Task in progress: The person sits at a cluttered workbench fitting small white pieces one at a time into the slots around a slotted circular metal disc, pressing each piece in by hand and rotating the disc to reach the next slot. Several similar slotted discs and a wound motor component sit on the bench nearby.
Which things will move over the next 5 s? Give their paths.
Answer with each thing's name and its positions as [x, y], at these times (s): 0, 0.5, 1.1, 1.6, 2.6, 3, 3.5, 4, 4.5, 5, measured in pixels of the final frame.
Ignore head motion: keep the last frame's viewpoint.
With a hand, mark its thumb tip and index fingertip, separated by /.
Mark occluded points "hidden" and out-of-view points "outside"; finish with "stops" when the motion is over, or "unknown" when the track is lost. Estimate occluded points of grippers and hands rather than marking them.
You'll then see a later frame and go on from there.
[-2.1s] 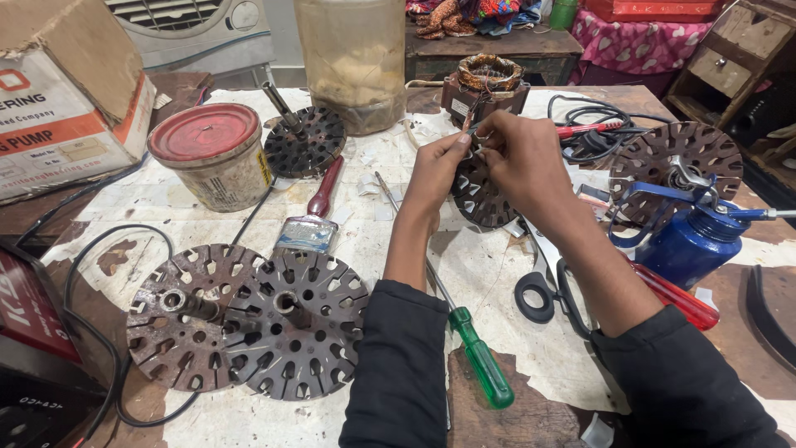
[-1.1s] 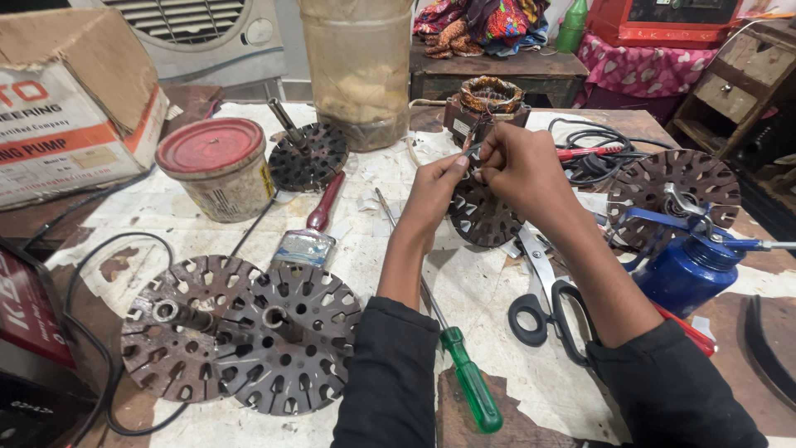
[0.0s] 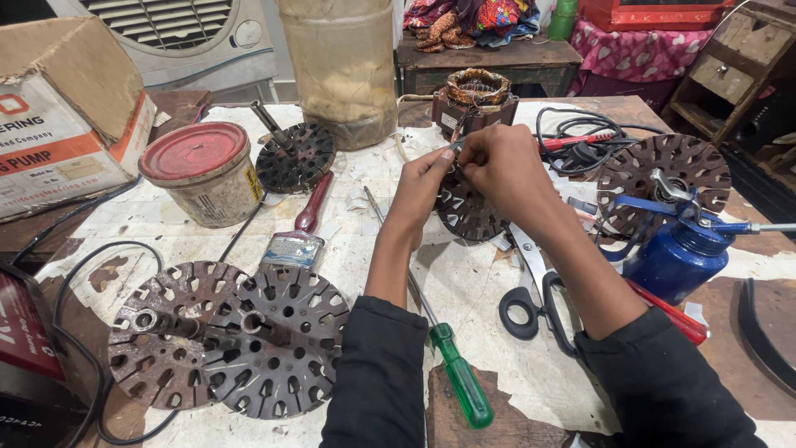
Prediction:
left hand: [451, 153]/[465, 151] [451, 152]/[467, 153] [448, 153]/[464, 154] [448, 153]/[467, 157] [473, 169]/[465, 167] [474, 172]/[462, 168] [477, 169]/[462, 168] [479, 169]/[467, 166] [473, 169]/[462, 167] [472, 168]/[449, 162]
right hand: [473, 168]/[464, 157] [471, 168]/[463, 157] [464, 168]/[461, 132] [466, 161]/[472, 121] [482, 160]/[481, 146] [474, 147]/[460, 132] [473, 160]/[470, 131] [481, 163]/[477, 152] [472, 157]/[467, 147] [468, 158]/[476, 149]

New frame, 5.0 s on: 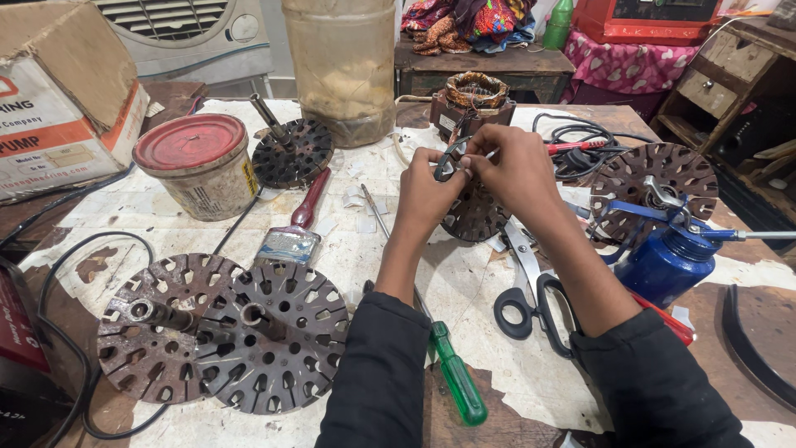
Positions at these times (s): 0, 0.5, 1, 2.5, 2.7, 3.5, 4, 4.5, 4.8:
slotted metal disc with shaft and white inserts: [475, 194] [478, 192] [474, 193] [466, 195] [468, 194] [474, 190] [469, 191] [443, 197] [443, 196]
left hand: [467, 171]/[444, 164] [471, 163]/[457, 168] [463, 166]/[455, 168] [439, 151]/[442, 165] [440, 149]/[444, 170] [459, 176]/[447, 161] [454, 174]/[445, 136] [436, 158]/[424, 154] [435, 154]/[422, 160]
right hand: [464, 161]/[472, 152] [482, 151]/[476, 129] [480, 154]/[471, 132] [461, 169]/[471, 131] [466, 171]/[470, 130] [508, 184]/[511, 160] [503, 239]/[517, 217] [506, 227]/[519, 214] [508, 226]/[518, 217]

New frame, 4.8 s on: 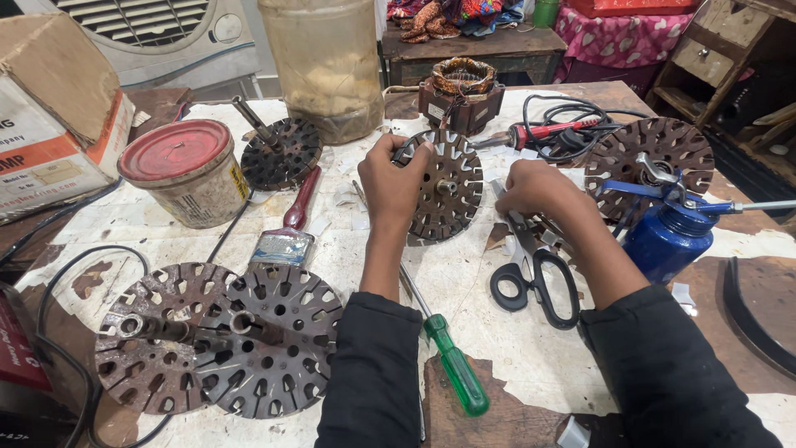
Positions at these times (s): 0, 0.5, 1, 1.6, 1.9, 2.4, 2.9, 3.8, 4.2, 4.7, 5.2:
small white insulation piece: hidden hidden [514, 160] [487, 138] [455, 155] [447, 138] [454, 137] [456, 143] [456, 140] hidden hidden
left hand: [427, 143]/[414, 150] [425, 141]/[411, 145] [408, 126]/[412, 146] [417, 133]/[418, 124] [437, 140]/[439, 137] [451, 140]/[444, 155] [453, 145]/[449, 145] [445, 143]/[446, 152] [443, 143]/[447, 152] [403, 126]/[418, 136] [398, 125]/[415, 157]
right hand: [505, 211]/[516, 200] [523, 198]/[519, 174] [515, 162]/[515, 150] [491, 128]/[490, 126] [460, 153]/[448, 146] [455, 146]/[451, 141] [459, 159]/[454, 135] [470, 142]/[459, 132] [458, 161]/[448, 129] [521, 140]/[542, 106] [523, 190]/[519, 172]

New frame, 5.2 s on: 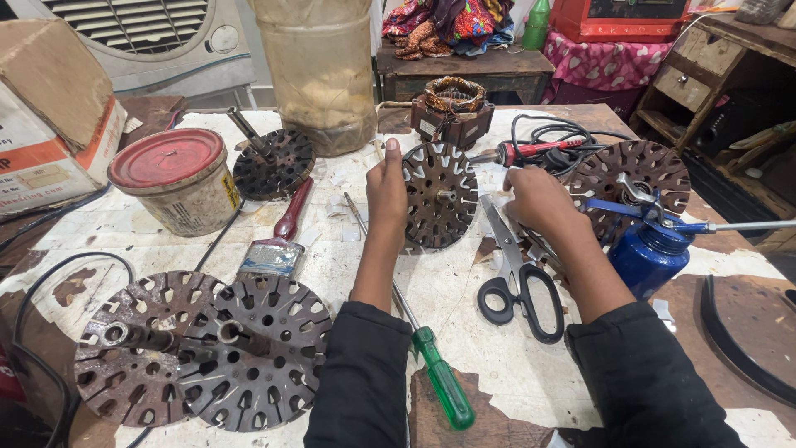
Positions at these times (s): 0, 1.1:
right hand: [511, 206]/[508, 188] [495, 170]/[497, 169]

